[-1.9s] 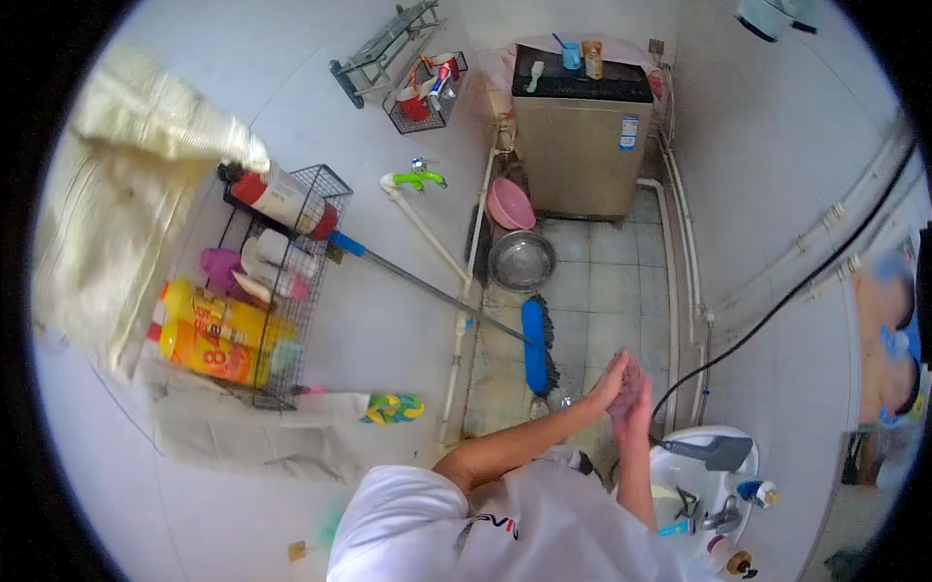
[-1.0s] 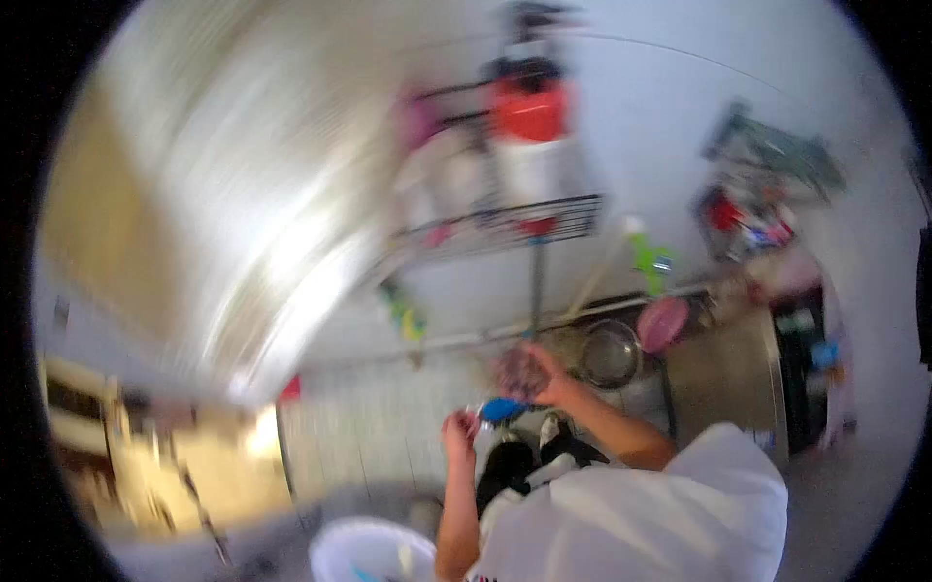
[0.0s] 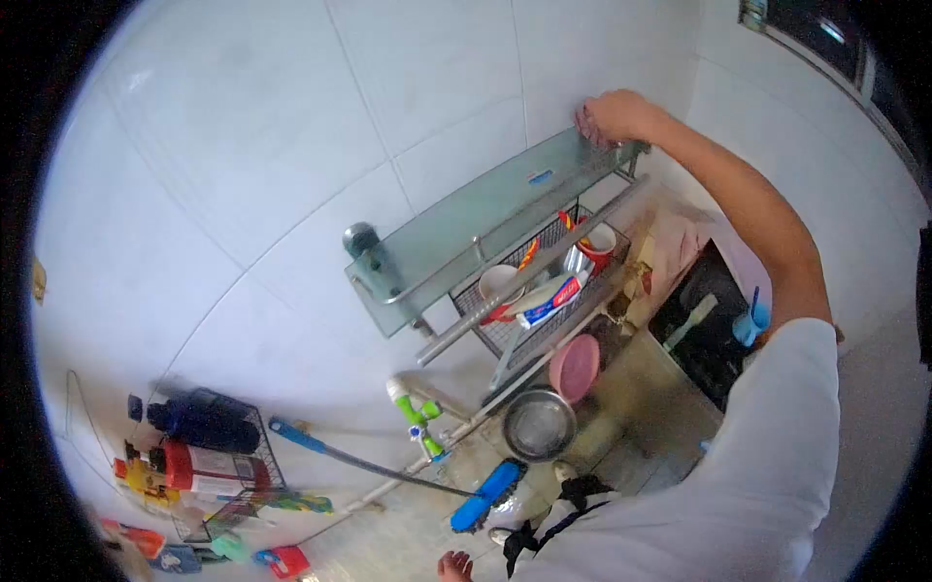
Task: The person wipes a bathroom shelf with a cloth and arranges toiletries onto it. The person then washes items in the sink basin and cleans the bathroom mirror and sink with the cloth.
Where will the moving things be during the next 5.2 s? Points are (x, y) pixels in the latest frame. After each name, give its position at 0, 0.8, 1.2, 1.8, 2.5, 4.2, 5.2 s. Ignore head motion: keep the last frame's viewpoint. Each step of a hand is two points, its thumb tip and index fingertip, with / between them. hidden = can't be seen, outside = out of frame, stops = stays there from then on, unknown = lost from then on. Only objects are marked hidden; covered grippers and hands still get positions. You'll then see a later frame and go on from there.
mauve cleaning cloth: (594, 127) (528, 176) (599, 143) (454, 230) (406, 265) (521, 308) (615, 120)
left hand: (445, 556)/(450, 549) (484, 542)/(487, 536) (480, 544)/(485, 540) (484, 555)/(488, 552) (480, 558)/(483, 554) (445, 571)/(448, 566) (472, 569)/(475, 565)
right hand: (590, 135)/(593, 127) (544, 192)/(521, 186) (592, 162)/(575, 150) (466, 236)/(437, 227) (424, 259)/(408, 267) (549, 275)/(540, 238) (598, 97)/(601, 92)

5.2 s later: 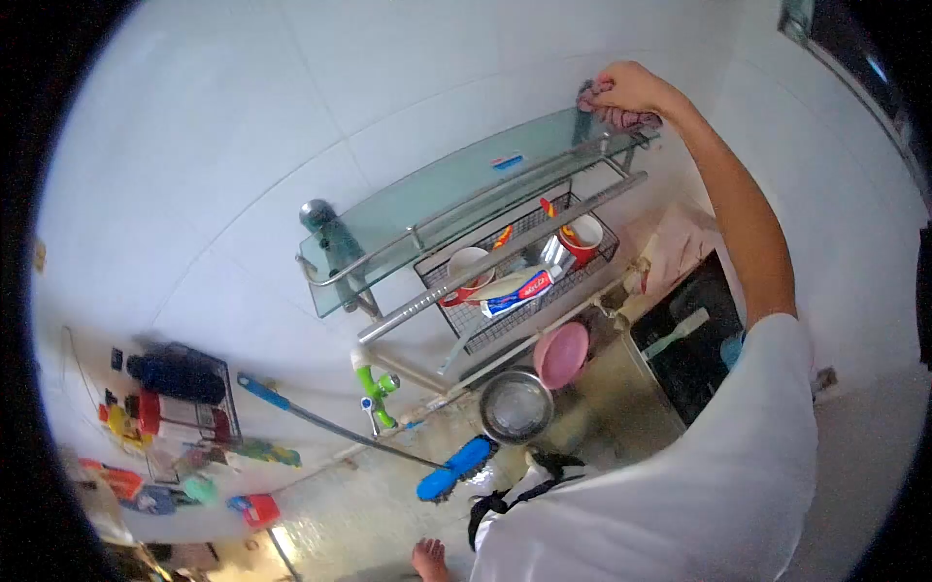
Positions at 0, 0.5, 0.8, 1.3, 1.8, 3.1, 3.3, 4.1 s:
mauve cleaning cloth: (615, 108) (540, 130) (310, 249) (331, 244) (334, 543) outside outside outside
left hand: (417, 542)/(422, 538) (419, 550)/(424, 546) (413, 552)/(418, 548) (419, 557)/(424, 552) (416, 579)/(419, 574) outside outside outside
right hand: (598, 80)/(603, 75) (498, 134)/(503, 125) (306, 249)/(309, 248) (335, 248)/(338, 244) (323, 545)/(311, 528) outside outside outside

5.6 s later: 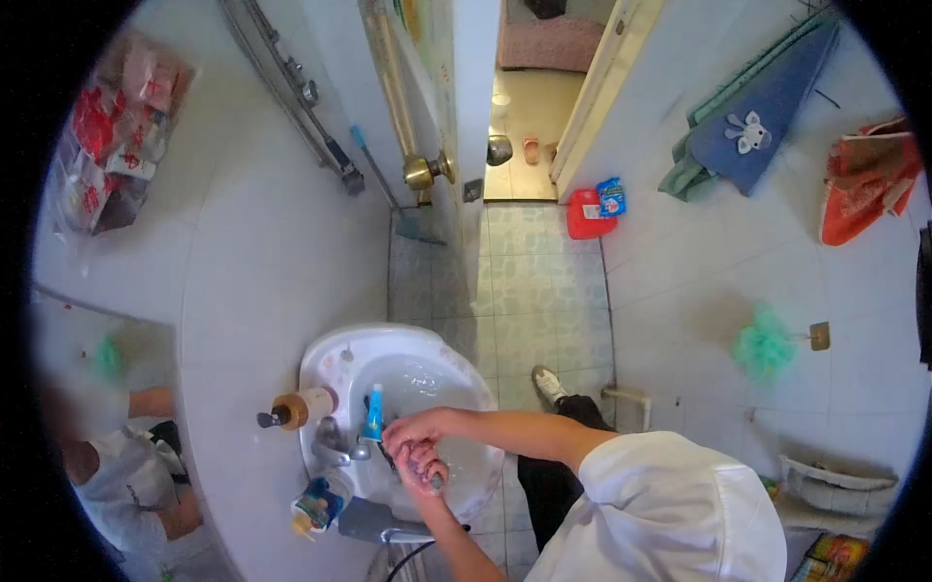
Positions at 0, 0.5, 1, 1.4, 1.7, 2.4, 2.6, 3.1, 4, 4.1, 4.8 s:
mauve cleaning cloth: (422, 464) (401, 436) (412, 457) (409, 474) (428, 465) (422, 424) (414, 438) outside hidden hidden hidden
left hand: (397, 449)/(403, 446) (420, 428)/(403, 421) (418, 444)/(411, 441) (384, 463)/(393, 460) (425, 440)/(424, 451) (433, 441)/(414, 439) (426, 440)/(413, 439) outside outside outside outside
right hand: (391, 450)/(393, 451) (381, 418)/(393, 419) (385, 439)/(391, 449) (367, 460)/(370, 467) (383, 449)/(385, 446) (395, 404)/(408, 421) (383, 414)/(405, 439) outside unknown

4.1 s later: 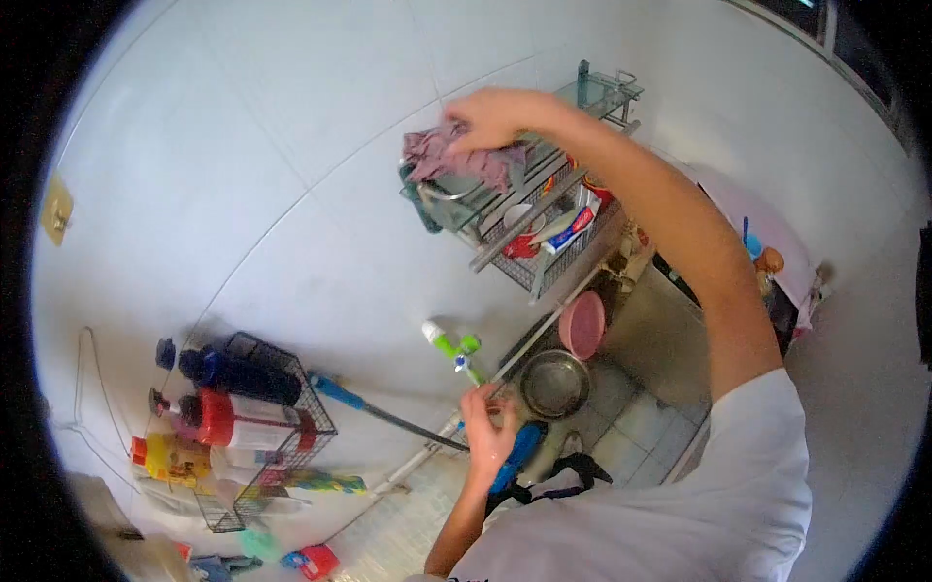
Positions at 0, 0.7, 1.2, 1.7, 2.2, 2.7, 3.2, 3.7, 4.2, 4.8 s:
mauve cleaning cloth: (459, 154) (604, 92) (583, 105) (437, 173) (627, 234) (635, 356) (564, 411) (528, 496) (529, 512) (531, 518)
yellow liquid bottle: (758, 289) (758, 289) (758, 289) (758, 289) (758, 289) (758, 289) (758, 291) (488, 92) (433, 132) (433, 132)
left hand: (509, 405)/(495, 389) (522, 433)/(508, 425) (529, 452)/(514, 445) (538, 470)/(525, 462) (516, 487)/(507, 482) (651, 373)/(633, 346) (577, 414)/(566, 409) (541, 491)/(528, 492) (538, 504)/(525, 502) (541, 513)/(528, 509)
right hand: (452, 162)/(453, 129) (588, 91)/(582, 85) (566, 105)/(553, 103) (438, 162)/(438, 143) (640, 229)/(632, 210) (652, 358)/(651, 346) (752, 290)/(764, 286) (500, 109)/(491, 74) (527, 127)/(540, 90) (738, 261)/(742, 269)

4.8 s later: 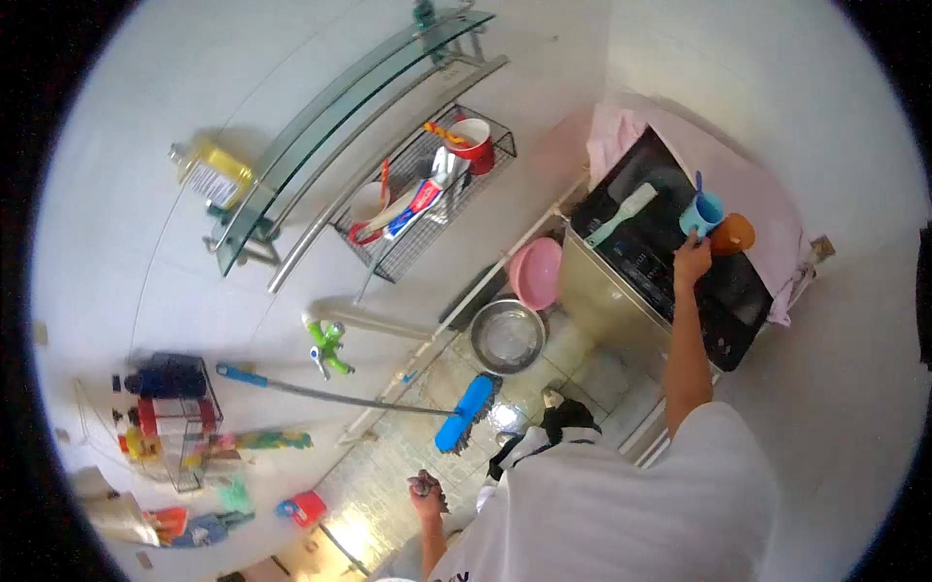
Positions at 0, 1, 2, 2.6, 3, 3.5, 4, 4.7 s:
mauve cleaning cloth: (427, 489) (440, 525) (435, 513) (462, 530) (454, 532) (467, 547) stops
blue mug with toothbrush: (702, 215) (246, 134) (253, 145) stops
orange cup: (732, 234) (732, 234) (689, 156) (393, 24) (380, 13) stops
toothpaste and cream tube bunch: (409, 208) (409, 208) (409, 208) (409, 208) (409, 208) (404, 210) (314, 44) (351, 75)
left hand: (437, 485)/(425, 480) (445, 517)/(439, 523) (435, 505)/(429, 505) (467, 521)/(452, 521) (462, 525)/(449, 527) (469, 537)/(457, 540) (469, 535)/(458, 540) (478, 541)/(467, 545)
right hand: (690, 228)/(699, 238) (258, 117)/(287, 98) (677, 164)/(695, 145) (374, 7)/outside (392, 215)/(381, 198) (414, 215)/(396, 194) (325, 72)/(319, 36) (354, 62)/(352, 44)

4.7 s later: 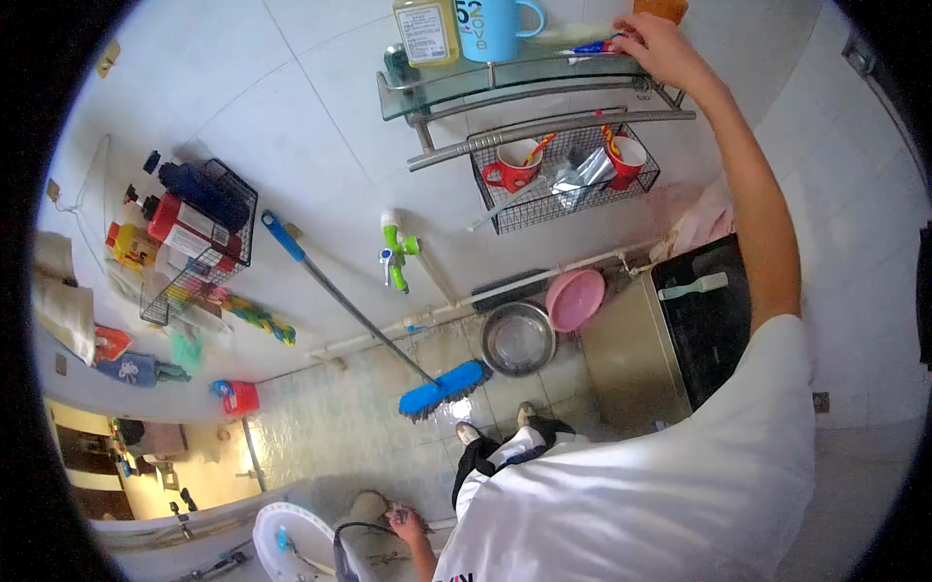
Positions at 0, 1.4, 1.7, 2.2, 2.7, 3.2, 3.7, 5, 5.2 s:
mauve cleaning cloth: (399, 517) (509, 372) (419, 407) (378, 432) (375, 445) (381, 458) (373, 455) stops
pale green scrub brush: (693, 287) (693, 287) (693, 297) (552, 259) (508, 201) (473, 207) (491, 203) (505, 205) (505, 205)
long-handled grey-green brush: (505, 207) (505, 207) (505, 207) (505, 207) (505, 207) hidden hidden (583, 176) (600, 176)
left hand: (413, 512)/(400, 512) (518, 387)/(508, 366) (430, 414)/(416, 405) (383, 433)/(373, 421) (378, 441)/(369, 435) (384, 456)/(372, 448) (375, 453)/(364, 448) (375, 451)/(363, 443) (377, 447)/(364, 439)
right hand: (619, 42)/(621, 27) (657, 297)/(668, 275) (669, 302)/(675, 293) (560, 288)/(569, 269) (488, 212)/(497, 199) (467, 227)/(473, 191) (481, 212)/(483, 197) (572, 186)/(575, 177) (598, 199)/(599, 189)

